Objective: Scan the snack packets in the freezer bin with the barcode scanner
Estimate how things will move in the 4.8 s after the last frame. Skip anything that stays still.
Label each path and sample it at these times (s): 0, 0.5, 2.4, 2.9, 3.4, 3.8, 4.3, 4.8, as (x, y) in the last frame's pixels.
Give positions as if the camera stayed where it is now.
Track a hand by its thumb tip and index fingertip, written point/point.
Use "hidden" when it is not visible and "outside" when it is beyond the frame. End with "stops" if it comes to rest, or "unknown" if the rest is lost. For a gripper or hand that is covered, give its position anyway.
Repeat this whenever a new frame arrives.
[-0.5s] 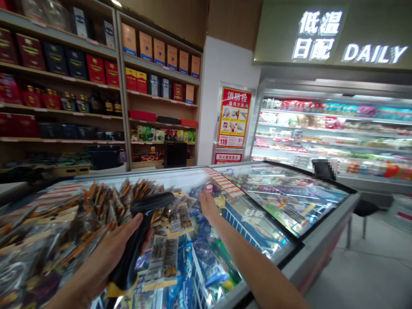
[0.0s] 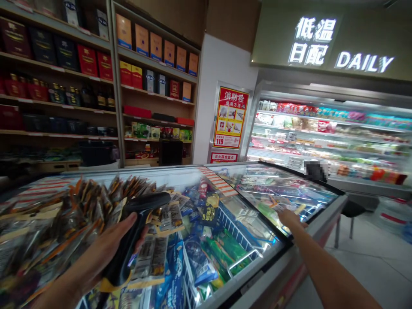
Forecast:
black and yellow barcode scanner: (133, 226) (135, 231) hidden hidden (146, 234) (149, 244) (157, 246) (150, 248)
clear snack packet with orange edge: (277, 209) (266, 205) (177, 211) (177, 211) hidden hidden hidden hidden
clear snack packet with orange edge: hidden hidden hidden (263, 202) (263, 207) (211, 192) (208, 200) (207, 206)
right hand: (278, 211)/(280, 212) (266, 201)/(270, 204) (231, 187)/(236, 184) (267, 197)/(268, 198) (261, 205)/(265, 208) (214, 190)/(212, 191) (211, 194)/(214, 192) (212, 206)/(211, 196)

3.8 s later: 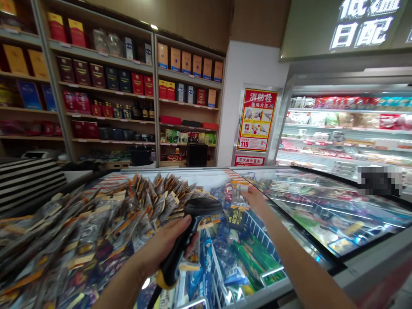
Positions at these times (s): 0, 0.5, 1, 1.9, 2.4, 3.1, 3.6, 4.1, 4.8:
black and yellow barcode scanner: (189, 229) (195, 232) (190, 233) (186, 228) (187, 230) (172, 216) (154, 226) (148, 234) (137, 230)
clear snack packet with orange edge: (239, 193) (235, 200) (235, 207) (230, 197) (230, 198) (197, 213) (208, 219) (216, 239) hidden
clear snack packet with yellow edge: (186, 249) (186, 249) (186, 249) (186, 249) (186, 249) (186, 249) (186, 249) (186, 249) (173, 259)
left hand: (192, 217)/(195, 237) (200, 226)/(199, 240) (195, 221)/(194, 242) (190, 217)/(191, 237) (193, 219)/(197, 233) (177, 203)/(181, 222) (159, 213)/(166, 230) (155, 223)/(155, 244) (142, 216)/(145, 234)
right hand: (241, 191)/(240, 191) (239, 194)/(242, 193) (239, 207)/(238, 197) (230, 199)/(230, 192) (232, 198)/(234, 193) (199, 201)/(199, 191) (207, 204)/(214, 197) (217, 219)/(226, 221) (186, 238)/(188, 214)

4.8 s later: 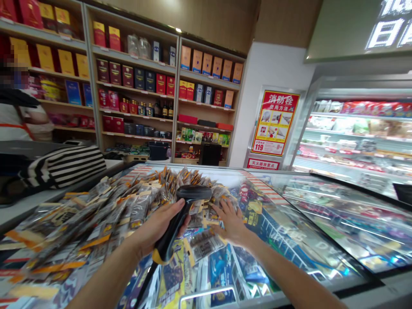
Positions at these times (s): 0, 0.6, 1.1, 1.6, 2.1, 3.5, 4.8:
black and yellow barcode scanner: (182, 212) (183, 212) (179, 212) (191, 221) (194, 222) (189, 215) (192, 217)
clear snack packet with yellow edge: (203, 245) (197, 231) (193, 230) hidden hidden hidden hidden
clear snack packet with orange edge: hidden hidden (220, 200) (241, 197) (238, 196) (281, 209) hidden
left hand: (186, 201)/(187, 216) (187, 201)/(187, 214) (186, 202)/(187, 214) (195, 211)/(197, 232) (198, 214)/(199, 232) (194, 209)/(197, 219) (196, 210)/(195, 228)
right hand: (212, 229)/(212, 207) (202, 224)/(208, 199) (222, 191)/(224, 201) (250, 188)/(247, 188) (246, 191)/(243, 191) (286, 200)/(289, 195) unknown

